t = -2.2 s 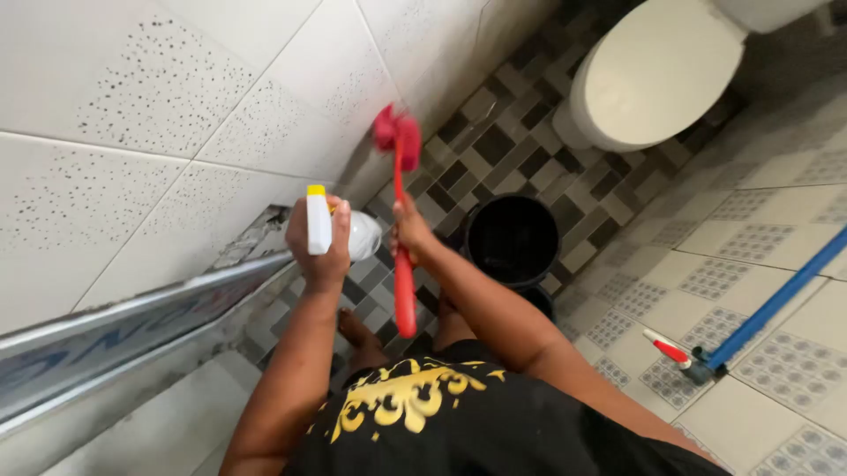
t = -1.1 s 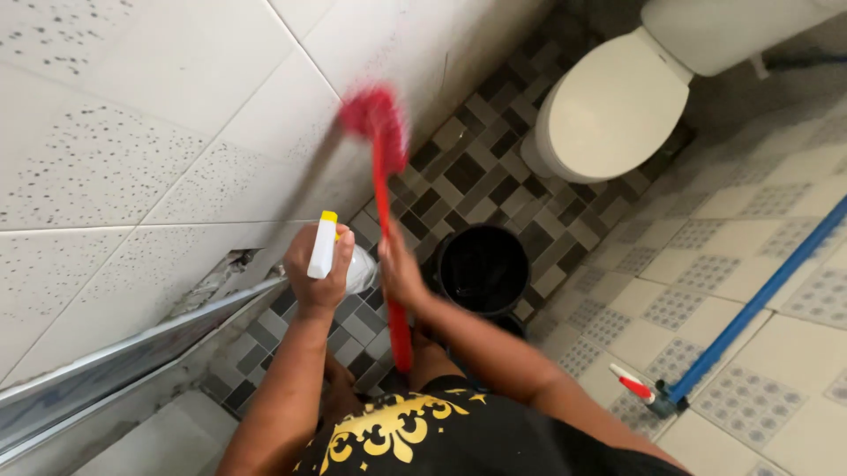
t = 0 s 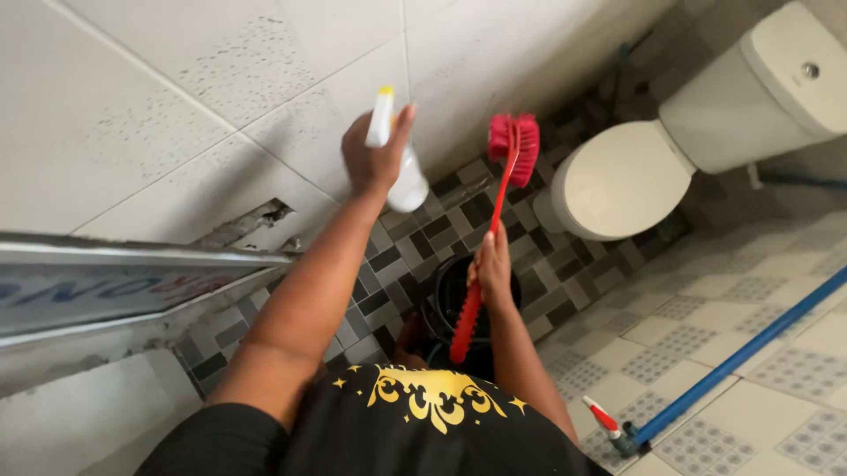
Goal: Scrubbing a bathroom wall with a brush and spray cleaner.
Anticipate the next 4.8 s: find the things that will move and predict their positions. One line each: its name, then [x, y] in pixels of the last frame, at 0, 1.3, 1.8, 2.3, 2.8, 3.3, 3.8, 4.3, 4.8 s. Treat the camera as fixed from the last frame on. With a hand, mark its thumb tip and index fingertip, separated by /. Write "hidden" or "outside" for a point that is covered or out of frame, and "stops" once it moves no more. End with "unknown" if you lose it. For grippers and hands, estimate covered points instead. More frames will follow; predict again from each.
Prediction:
red long-handled scrub brush: [496, 222] [406, 168] [405, 139] [424, 150] [486, 257] [482, 250] [474, 165] [482, 149] [492, 152]
white spray bottle with yellow nozzle: [396, 156] [342, 150] [323, 195] [338, 188] [401, 189] [415, 203] [410, 198] [408, 198] [404, 203]
left hand: [411, 110]/[399, 124] [345, 101]/[334, 110] [331, 156]/[322, 164] [349, 147]/[338, 155] [433, 149]/[411, 156] [436, 163]/[419, 173] [422, 173]/[413, 175] [416, 175]/[409, 180] [411, 177]/[404, 181]
right hand: [490, 233]/[496, 217] [414, 211]/[419, 179] [405, 195]/[408, 163] [423, 195]/[431, 164] [475, 272]/[485, 254] [473, 266]/[468, 271] [449, 206]/[471, 182] [462, 158]/[498, 139] [473, 165]/[506, 133]

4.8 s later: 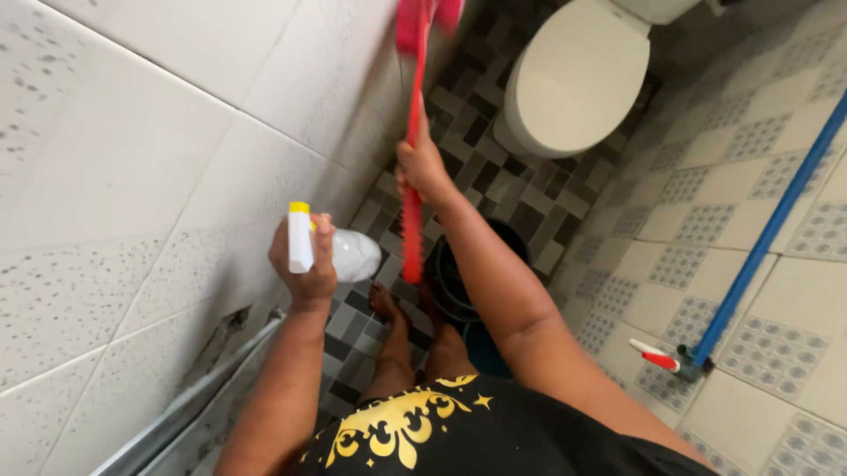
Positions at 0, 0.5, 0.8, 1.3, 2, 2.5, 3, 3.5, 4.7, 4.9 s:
red long-handled scrub brush: [414, 126] [443, 114] [438, 103] [444, 86] [407, 159] [380, 205] [402, 179] [398, 139] [396, 258] [393, 255]
white spray bottle with yellow nozzle: [331, 247] [380, 155] [382, 135] [381, 152] [347, 201] [329, 246] [297, 287] [294, 310] [354, 359] [379, 339]
left hand: [322, 216]/[321, 221] [402, 111]/[383, 128] [403, 87]/[384, 101] [388, 99]/[370, 126] [359, 166]/[343, 174] [338, 213]/[325, 220] [303, 253]/[291, 259] [296, 278]/[288, 284] [390, 340]/[376, 323] [411, 327]/[387, 310]
right hand: [400, 151]/[420, 96] [429, 143]/[453, 84] [424, 141]/[447, 85] [432, 106]/[450, 49] [395, 186]/[411, 150] [373, 229]/[374, 191] [387, 195]/[409, 154] [383, 146]/[385, 135] [401, 238]/[391, 233] [392, 242]/[381, 238]

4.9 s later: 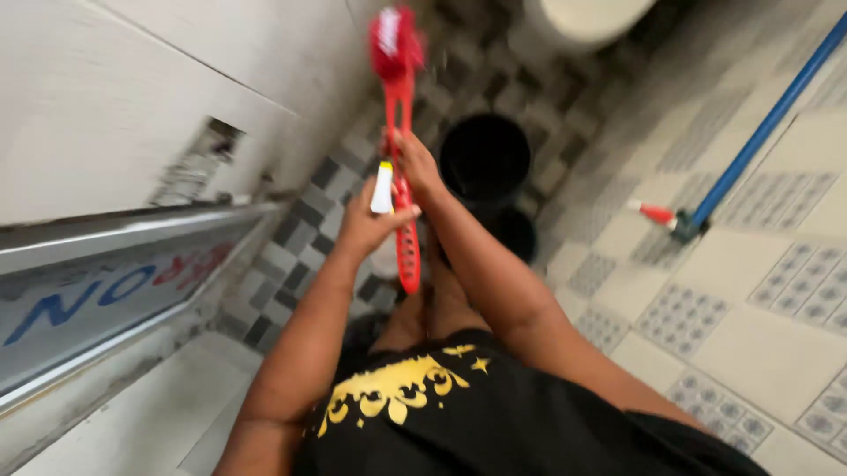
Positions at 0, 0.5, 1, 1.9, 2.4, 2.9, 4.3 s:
red long-handled scrub brush: [400, 145] [395, 141] [390, 156] [376, 158] [370, 204] [289, 198] [309, 194]
white spray bottle with yellow nozzle: [385, 227] [386, 195] [385, 202] [360, 220] [356, 260] [286, 272] [309, 268]
black plastic water dipper: hidden [467, 161] [460, 190] [472, 181] [415, 52] outside [446, 158]
left hand: [418, 215]/[393, 199] [405, 192]/[392, 184] [404, 199]/[391, 193] [381, 192]/[372, 186] [371, 217]/[366, 217] [302, 220]/[303, 213] [321, 213]/[319, 208]
right hand: [399, 137]/[386, 135] [468, 172]/[477, 168] [464, 207]/[471, 206] [504, 172]/[502, 157] [455, 42]/[456, 68] outside [482, 144]/[469, 146]

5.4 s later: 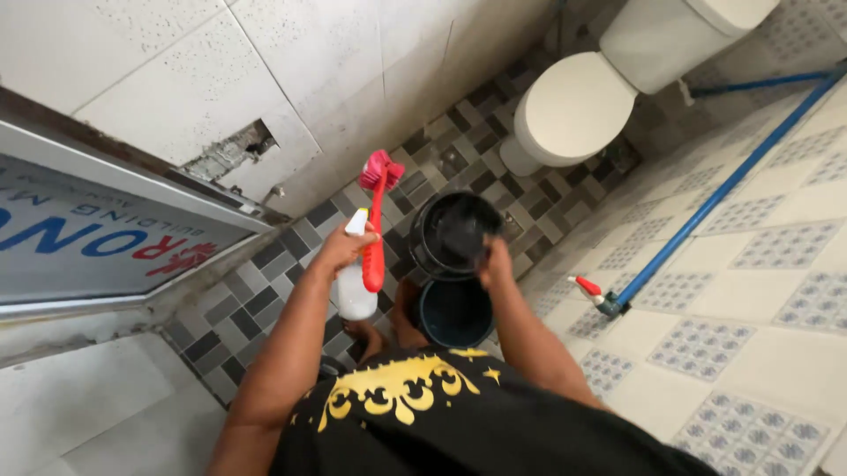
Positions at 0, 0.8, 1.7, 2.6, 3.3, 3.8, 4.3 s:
red long-handled scrub brush: [376, 216] [383, 221] [449, 254] [423, 256] [390, 223] [392, 221] [376, 227]
white spray bottle with yellow nozzle: [355, 270] [358, 275] [370, 232] [352, 217] [342, 222] [331, 222] [335, 223]
black plastic water dipper: [466, 231] [471, 204] hidden [465, 232] stops
left hand: [377, 236]/[372, 229] [383, 243]/[378, 235] [394, 213]/[380, 216] [353, 187]/[348, 198] [343, 200]/[335, 205] [330, 199]/[325, 205] [336, 204]/[332, 207]
right hand: [488, 237]/[490, 241] [487, 192]/[508, 194] [439, 255]/[431, 257] [426, 278]/[419, 285] [389, 243]/[387, 253] [390, 245]/[388, 259] [380, 240]/[377, 251]

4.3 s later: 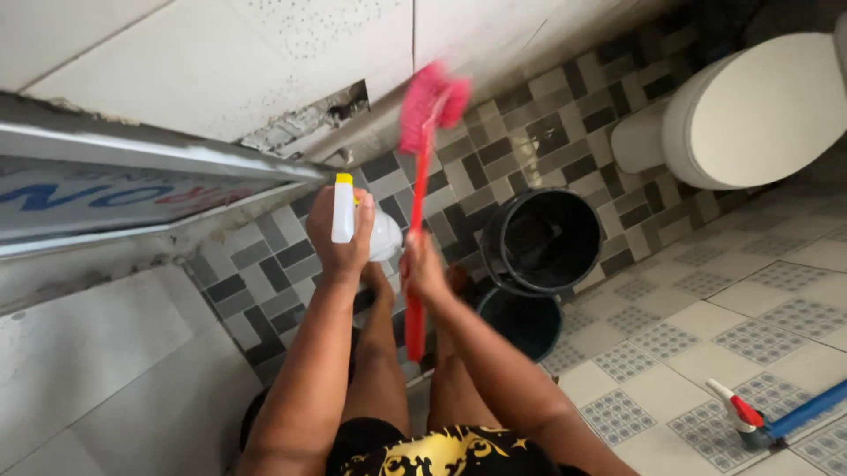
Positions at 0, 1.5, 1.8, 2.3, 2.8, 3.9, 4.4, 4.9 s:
red long-handled scrub brush: [418, 201] [437, 187] [452, 179] [411, 191] [448, 170] [509, 183] [551, 102] [605, 98]
white spray bottle with yellow nozzle: [365, 225] [355, 225] [355, 221] [347, 217] [335, 230] [456, 168] [433, 190] [429, 190]
left hand: [370, 196]/[363, 198] [360, 199]/[353, 199] [357, 198]/[351, 196] [345, 186]/[338, 192] [329, 200]/[321, 204] [492, 130]/[465, 142] [449, 154]/[436, 158] [439, 159]/[428, 160]
right hand: [420, 222]/[415, 232] [429, 222]/[426, 236] [439, 223]/[436, 238] [426, 241]/[434, 242] [439, 225]/[445, 231] [499, 220]/[487, 232] [523, 157]/[512, 173] [582, 126]/[555, 147]

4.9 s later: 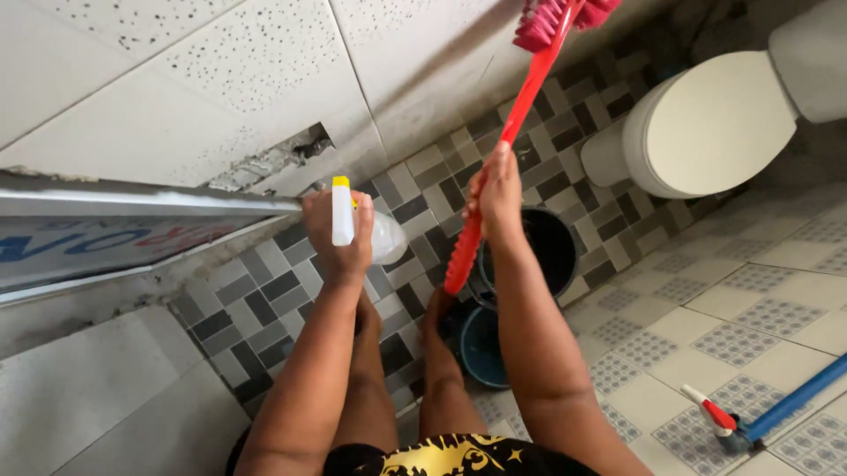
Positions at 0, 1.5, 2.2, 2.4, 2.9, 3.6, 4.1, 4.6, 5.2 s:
red long-handled scrub brush: [513, 126] [441, 142] [406, 158] [523, 79] [484, 104] [459, 151] [485, 157] [426, 217] [388, 222]
white spray bottle with yellow nozzle: [365, 227] [358, 229] [352, 221] [356, 225] [344, 229] [349, 226] [406, 207] [366, 221] [335, 229]
left hand: [370, 199]/[361, 201] [355, 194]/[346, 198] [353, 192]/[342, 196] [357, 196]/[347, 200] [344, 200]/[335, 205] [355, 195]/[343, 199] [434, 183]/[416, 187] [387, 184]/[373, 197] [338, 196]/[327, 201]
right hand: [500, 151]/[483, 173] [422, 198]/[428, 205] [419, 216]/[433, 206] [494, 119]/[481, 139] [467, 134]/[458, 148] [456, 162]/[451, 183] [480, 169]/[470, 192] [424, 225]/[421, 244] [395, 230]/[392, 246]

